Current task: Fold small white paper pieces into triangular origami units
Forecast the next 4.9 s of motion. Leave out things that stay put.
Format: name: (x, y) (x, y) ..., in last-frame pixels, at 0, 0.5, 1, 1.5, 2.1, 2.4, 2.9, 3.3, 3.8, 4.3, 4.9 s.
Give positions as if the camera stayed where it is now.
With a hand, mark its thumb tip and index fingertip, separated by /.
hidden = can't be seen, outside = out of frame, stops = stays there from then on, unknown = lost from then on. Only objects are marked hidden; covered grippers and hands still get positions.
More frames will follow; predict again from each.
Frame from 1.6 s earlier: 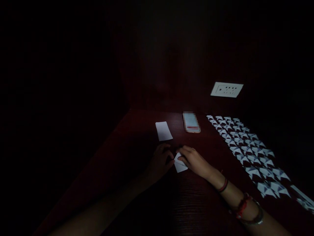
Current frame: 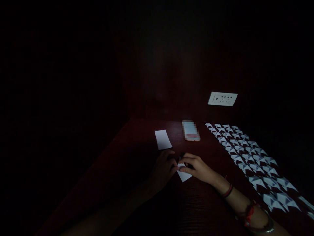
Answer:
small white folded paper: (184, 172) (183, 174) (184, 174) (187, 168) (189, 167) (189, 167) (191, 169) (190, 170) (191, 172) (190, 173) (191, 177)
left hand: (178, 168)/(177, 167) (178, 165)/(178, 166) (173, 163)/(180, 165) (181, 172)/(180, 169) (183, 169)/(182, 162) (184, 169)/(182, 166) (186, 171)/(187, 169) (186, 171)/(188, 168) (187, 171)/(189, 158) (184, 173)/(188, 167) (187, 170)/(188, 172)
right hand: (181, 171)/(179, 166) (180, 169)/(181, 168) (184, 167)/(183, 168) (193, 161)/(193, 161) (194, 165)/(194, 152) (192, 166)/(191, 157) (193, 166)/(191, 160) (193, 167)/(190, 160) (195, 169)/(193, 167) stops

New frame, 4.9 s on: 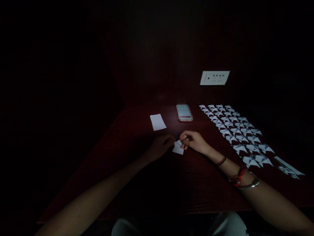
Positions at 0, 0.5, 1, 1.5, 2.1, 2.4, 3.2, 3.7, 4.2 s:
small white folded paper: (178, 147) (175, 142) (175, 136) (176, 137) (176, 133) (176, 134) (178, 140) (178, 140) (178, 144)
left hand: (174, 141)/(176, 143) (172, 144)/(172, 138) (173, 140)/(173, 138) (173, 140)/(175, 137) (174, 140)/(176, 137) (174, 140)/(176, 137) (175, 142)/(176, 141) (175, 143)/(175, 142) (175, 143)/(177, 143)

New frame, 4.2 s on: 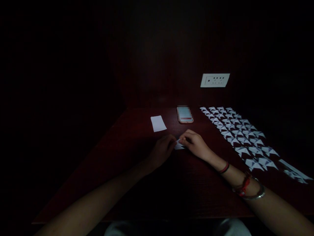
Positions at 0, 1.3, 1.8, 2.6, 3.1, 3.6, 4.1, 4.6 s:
left hand: (176, 143)/(177, 143) (176, 144)/(175, 146) (175, 149)/(180, 146) (174, 154)/(177, 148) (176, 159)/(179, 153) (174, 160)/(181, 154) (179, 159)/(184, 152) (176, 150)/(179, 145)
right hand: (181, 140)/(180, 142) (180, 145)/(182, 148) (182, 148)/(181, 146) (190, 147)/(191, 148) (188, 145)/(186, 147) (188, 140)/(189, 144) (186, 141)/(186, 136) (185, 146)/(182, 132)

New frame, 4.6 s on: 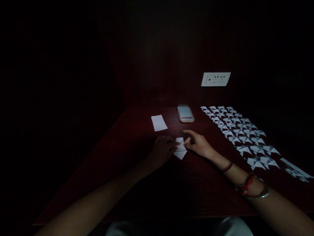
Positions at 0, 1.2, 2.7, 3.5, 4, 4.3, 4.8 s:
small white folded paper: (180, 149) (181, 144) (178, 148) (178, 145) (178, 140) stops
left hand: (177, 149)/(181, 145) (178, 148)/(179, 133) (174, 145)/(176, 143) (175, 143)/(177, 139) (176, 141)/(177, 135) (177, 140)/(177, 135) (178, 141)/(177, 133)
right hand: (186, 145)/(183, 132) (185, 144)/(181, 138) (182, 146)/(179, 147) (182, 144)/(179, 143) stops

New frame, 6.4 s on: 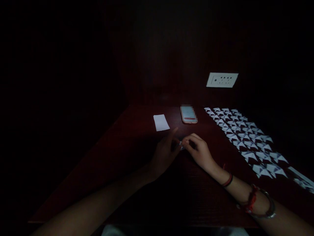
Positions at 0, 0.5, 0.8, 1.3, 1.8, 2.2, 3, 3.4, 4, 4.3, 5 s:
small white folded paper: (181, 146) (182, 148) (182, 148) (182, 148) (183, 152) (184, 151) (182, 151) (183, 149) (179, 151) stops
left hand: (180, 146)/(179, 129) (179, 146)/(179, 129) (181, 146)/(180, 129) (179, 145)/(179, 129) (181, 147)/(181, 131) (180, 148)/(180, 131) (178, 148)/(179, 134) (180, 148)/(182, 133) (176, 149)/(177, 135) (175, 145)/(178, 141) (173, 154)/(180, 154)
right hand: (185, 143)/(183, 145) (184, 144)/(181, 144) (184, 144)/(182, 144) (184, 145)/(182, 146) (183, 146)/(182, 148) (185, 144)/(185, 147) (184, 149)/(184, 149) (184, 150)/(182, 147) (183, 155)/(178, 147) (183, 155)/(178, 151) (187, 150)/(181, 150)

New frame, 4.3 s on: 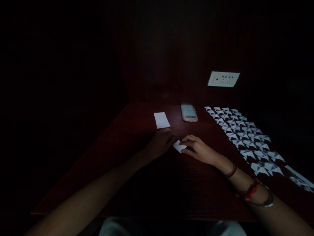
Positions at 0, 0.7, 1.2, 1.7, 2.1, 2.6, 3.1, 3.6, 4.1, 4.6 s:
left hand: (176, 141)/(179, 137) (174, 150)/(180, 151) (170, 149)/(182, 148) (168, 149)/(182, 150) (168, 149)/(182, 150) (168, 150)/(182, 150) (166, 150)/(182, 148) (167, 150)/(182, 148) (167, 149)/(183, 148) (164, 146)/(181, 147)
right hand: (184, 151)/(179, 147) (187, 146)/(182, 146) (188, 150)/(183, 150) (188, 151)/(183, 150) (187, 151)/(185, 152) (187, 145)/(186, 148) (187, 143)/(186, 146) (185, 144)/(186, 146) (187, 143)/(185, 143) (189, 149)/(181, 150)

